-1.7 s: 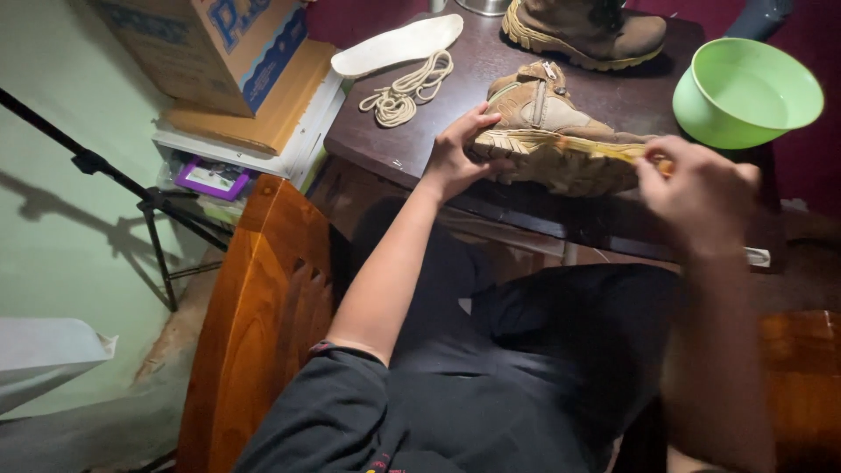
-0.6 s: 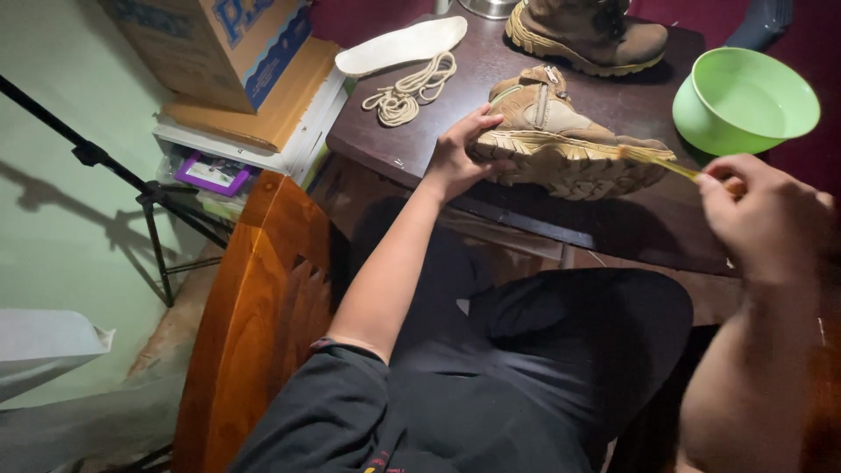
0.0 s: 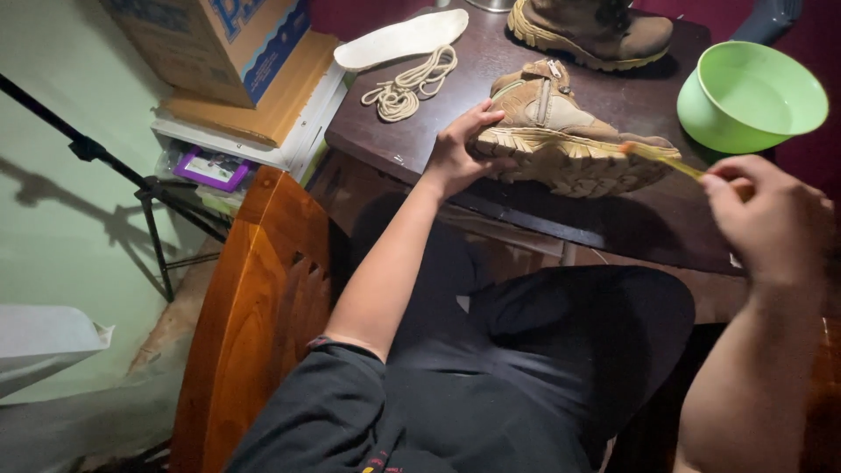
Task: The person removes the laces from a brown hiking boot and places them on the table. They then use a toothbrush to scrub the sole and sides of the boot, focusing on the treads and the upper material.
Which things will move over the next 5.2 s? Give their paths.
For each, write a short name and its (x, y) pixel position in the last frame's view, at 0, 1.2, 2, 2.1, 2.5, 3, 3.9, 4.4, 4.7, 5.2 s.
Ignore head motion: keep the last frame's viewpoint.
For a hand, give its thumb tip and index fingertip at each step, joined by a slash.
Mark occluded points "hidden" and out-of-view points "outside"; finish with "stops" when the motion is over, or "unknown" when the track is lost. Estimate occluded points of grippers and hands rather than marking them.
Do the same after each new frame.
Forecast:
brown hiking boot: (565, 135) (560, 134) (567, 133) (568, 136) (566, 133) (565, 132) (556, 117) (577, 119) stops
yellow toothbrush: (675, 164) (611, 147) (630, 161) (668, 168) (685, 153) (666, 190) (641, 224) (598, 218) (580, 214) (573, 151)
left hand: (512, 167)/(503, 116) (511, 164)/(503, 114) (513, 165)/(505, 113) (513, 165)/(505, 113) (509, 158)/(506, 112) (492, 126)/(502, 88) (557, 209)/(554, 115) (562, 221)/(539, 117) (574, 217)/(537, 113) (544, 209)/(550, 122)
right hand: (703, 179)/(708, 174) (642, 158)/(647, 152) (664, 173)/(668, 165) (698, 180)/(704, 175) (713, 170)/(716, 167) (682, 206)/(684, 204) (653, 250)/(656, 247) (609, 250)/(611, 234) (586, 251)/(588, 225) (578, 178)/(578, 156)

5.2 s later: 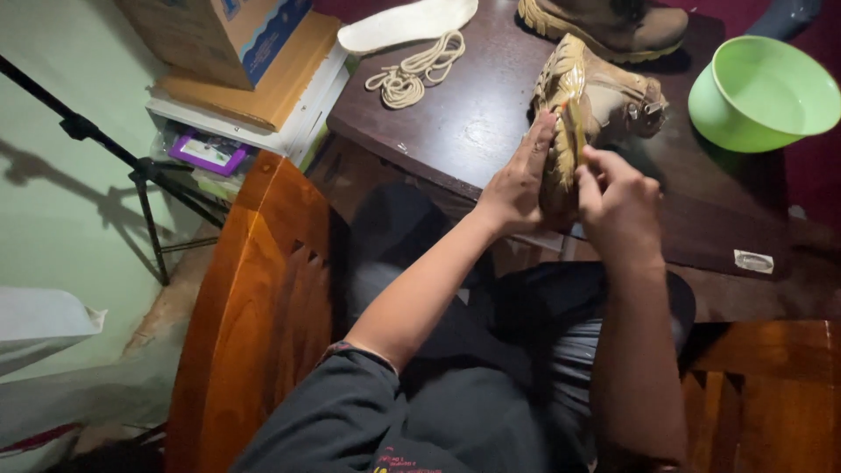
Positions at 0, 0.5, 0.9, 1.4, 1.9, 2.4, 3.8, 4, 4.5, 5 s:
yellow toothbrush: (578, 145) (583, 174) (589, 189) (577, 131) (580, 169) (579, 213) (583, 218) (590, 154) (585, 206) (595, 138)
left hand: (545, 203)/(555, 114) (573, 212)/(551, 120) (570, 217)/(546, 115) (566, 214)/(557, 113) (562, 208)/(555, 115) (570, 216)/(557, 113) stops
right hand: (582, 173)/(583, 151) (588, 207)/(589, 184) (594, 229)/(595, 202) (587, 161)/(585, 138) (580, 197)/(583, 173) (583, 248)/(585, 219) (588, 253)/(594, 227) (591, 183)/(593, 162) (583, 240)/(591, 213) (594, 174)/(599, 150)

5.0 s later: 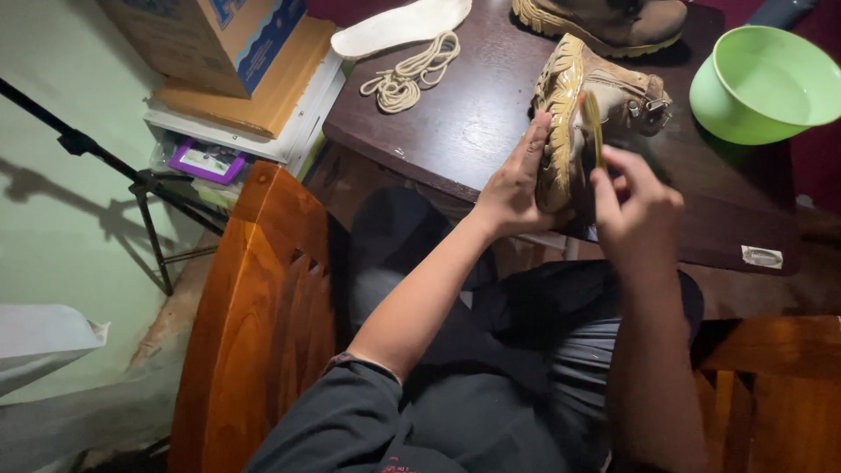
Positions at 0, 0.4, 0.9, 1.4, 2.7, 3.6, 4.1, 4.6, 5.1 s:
yellow toothbrush: (597, 141) (588, 139) (581, 172) (585, 178) (580, 145) (587, 135) (588, 169) (590, 151) (609, 107)
left hand: (574, 216)/(551, 113) (575, 218)/(551, 112) (570, 216)/(551, 113) (572, 215)/(549, 113) (572, 210)/(543, 107) (574, 213)/(563, 119) (571, 207)/(568, 122) (572, 216)/(567, 130) (559, 215)/(580, 132)
right hand: (597, 177)/(601, 152) (594, 169)/(595, 150) (589, 198)/(591, 175) (588, 216)/(591, 190) (586, 176)/(587, 155) (591, 164)/(593, 143) (591, 198)/(593, 178) (600, 181)/(599, 164) (611, 142)/(613, 126)

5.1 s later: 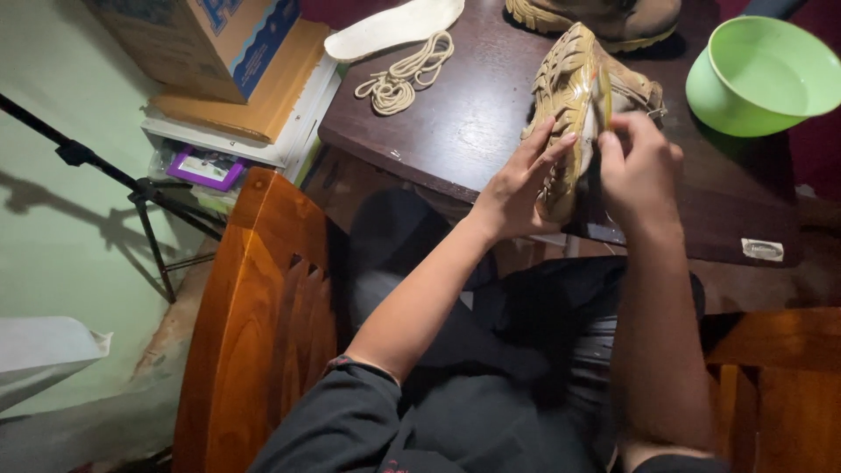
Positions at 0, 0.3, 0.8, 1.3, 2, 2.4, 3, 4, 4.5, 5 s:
brown hiking boot: (586, 108) (588, 109) (585, 105) (585, 107) (586, 103) (585, 105) (586, 107) (570, 86) (563, 80) (571, 102)
yellow toothbrush: (605, 105) (598, 143) (601, 162) (602, 101) (615, 94) (597, 128) (592, 190) (575, 208) (570, 135) (581, 165)
left hand: (558, 215)/(577, 132) (558, 212)/(580, 133) (568, 213)/(565, 125) (566, 215)/(563, 130) (568, 216)/(561, 127) (568, 215)/(559, 130) (566, 214)/(556, 129) (537, 171)/(500, 88) (545, 175)/(502, 124) (564, 206)/(517, 142)
right hand: (608, 141)/(610, 124) (599, 172)/(601, 155) (603, 192)/(606, 172) (604, 131)/(605, 116) (615, 127)/(617, 110) (601, 153)/(601, 136) (599, 233)/(601, 207) (590, 243)/(584, 215) (580, 169)/(578, 145) (594, 199)/(590, 174)

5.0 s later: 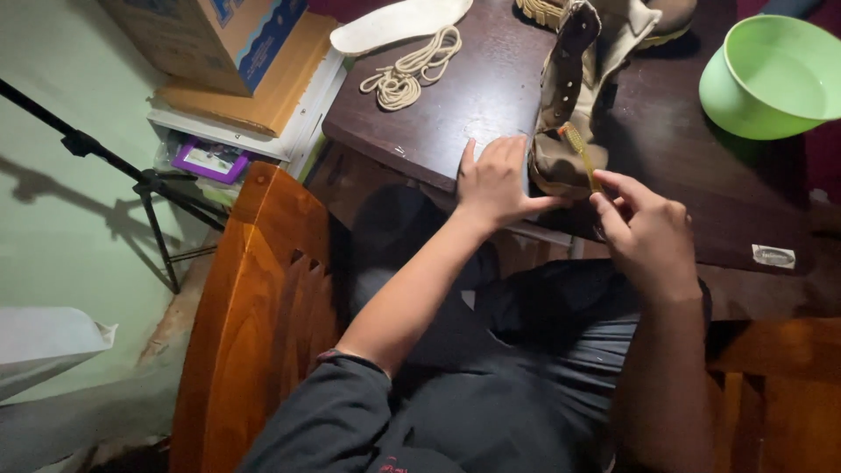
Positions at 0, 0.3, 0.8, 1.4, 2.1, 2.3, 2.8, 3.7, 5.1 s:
brown hiking boot: (578, 99) (577, 97) (582, 96) (582, 95) (585, 95) (584, 95) (584, 95) (584, 88) (524, 95)
yellow toothbrush: (586, 163) (564, 160) (562, 140) (572, 190) (572, 188) (629, 210) (620, 211) (576, 195) (629, 211)
left hand: (568, 205)/(522, 139) (584, 201)/(525, 135) (587, 205)/(528, 135) (587, 201)/(525, 135) (584, 203)/(525, 133) (589, 202)/(526, 134) (589, 203)/(527, 134) (582, 202)/(526, 137) (593, 205)/(592, 148)
right hand: (598, 199)/(596, 173) (581, 186)/(570, 170) (576, 177)/(571, 157) (595, 231)/(592, 200) (599, 217)/(584, 191) (665, 250)/(643, 211) (664, 244)/(644, 209) (596, 211)/(596, 200) (624, 239)/(626, 228)

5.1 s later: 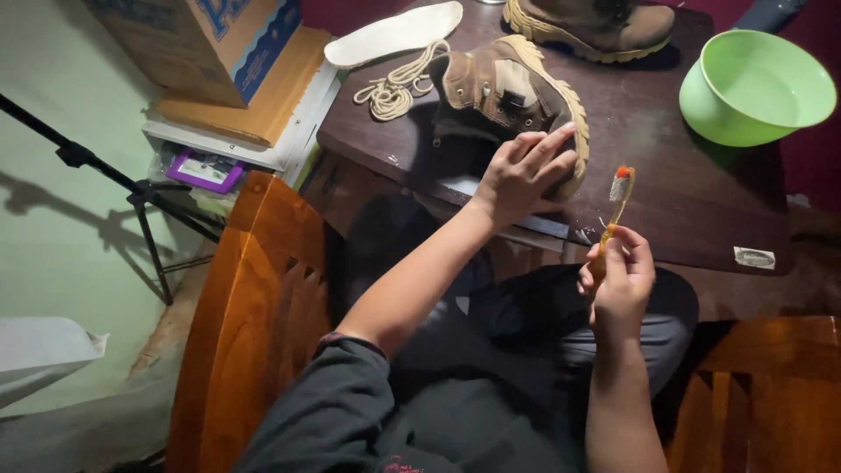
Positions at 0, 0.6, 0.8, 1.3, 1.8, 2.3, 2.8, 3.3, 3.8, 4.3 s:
yellow toothbrush: (618, 213) (580, 216) (585, 175) (574, 219) (594, 124) (578, 198) (590, 184) (580, 128) (582, 190) (594, 184)
left hand: (584, 208)/(581, 152) (561, 176)/(573, 137) stops
right hand: (614, 240)/(615, 229) (576, 253)/(586, 225) (581, 214)/(590, 184) (575, 255)/(584, 222) (597, 159)/(599, 127) (571, 231)/(582, 201) (584, 223)/(596, 192) (586, 159)/(592, 126) (580, 225)/(589, 195) (593, 223)/(602, 189)

